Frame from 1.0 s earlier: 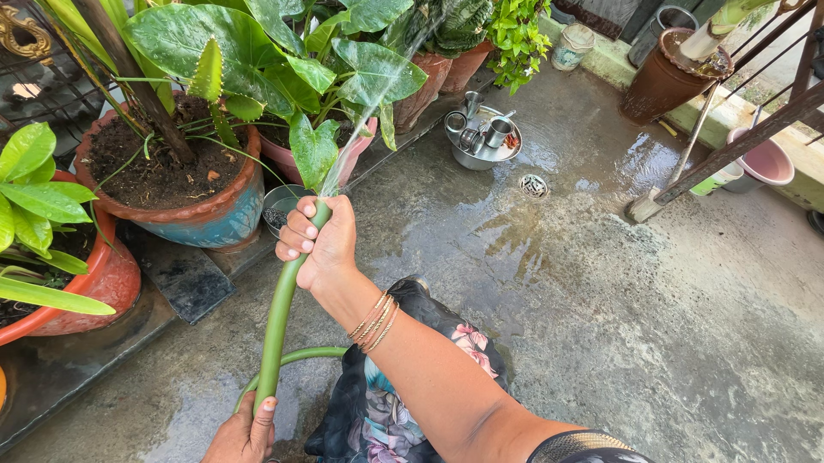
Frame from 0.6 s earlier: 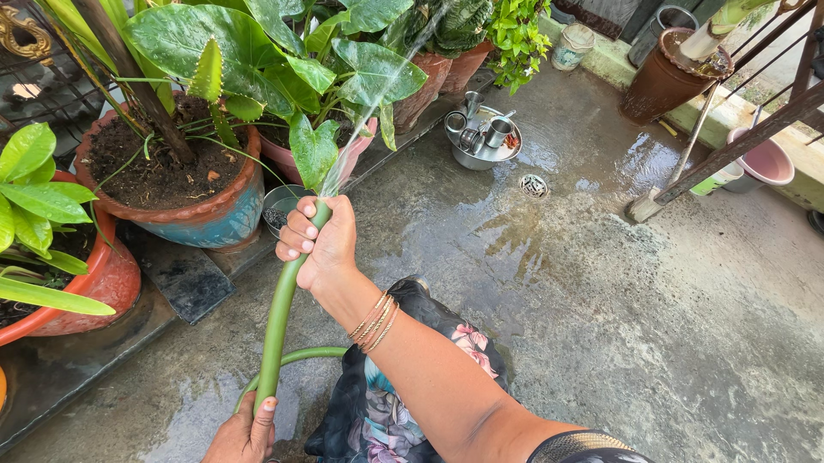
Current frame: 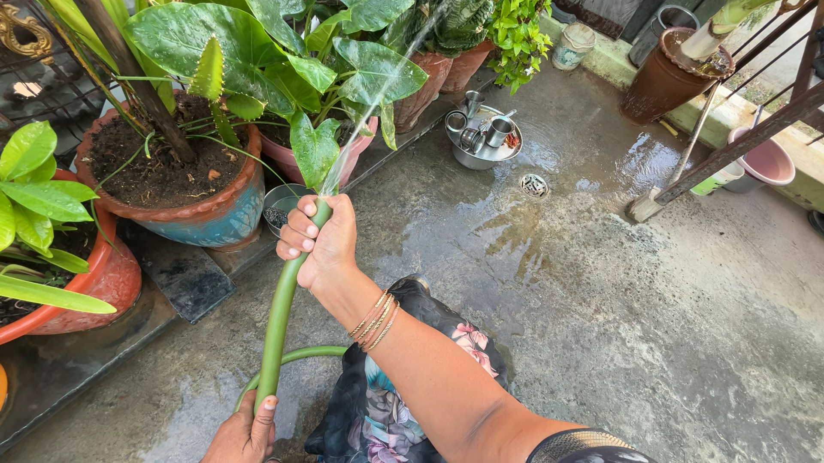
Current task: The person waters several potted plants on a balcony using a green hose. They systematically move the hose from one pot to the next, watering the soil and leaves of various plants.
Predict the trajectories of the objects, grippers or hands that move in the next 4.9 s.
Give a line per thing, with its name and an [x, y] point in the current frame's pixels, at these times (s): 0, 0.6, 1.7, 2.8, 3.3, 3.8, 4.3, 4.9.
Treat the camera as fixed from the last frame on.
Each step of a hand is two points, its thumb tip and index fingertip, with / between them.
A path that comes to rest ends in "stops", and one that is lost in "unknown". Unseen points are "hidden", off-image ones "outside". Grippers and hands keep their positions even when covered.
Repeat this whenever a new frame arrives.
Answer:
green garden hose: [276, 329] [276, 329] [274, 328] [294, 312] [295, 312] stops
left hand: [274, 398]/[258, 389] [277, 396]/[265, 389] [270, 393]/[268, 388] [286, 377]/[284, 370] [287, 380]/[285, 369] stops
right hand: [321, 196]/[317, 212] [320, 195]/[314, 212] [319, 194]/[312, 211] [344, 180]/[337, 197] stops

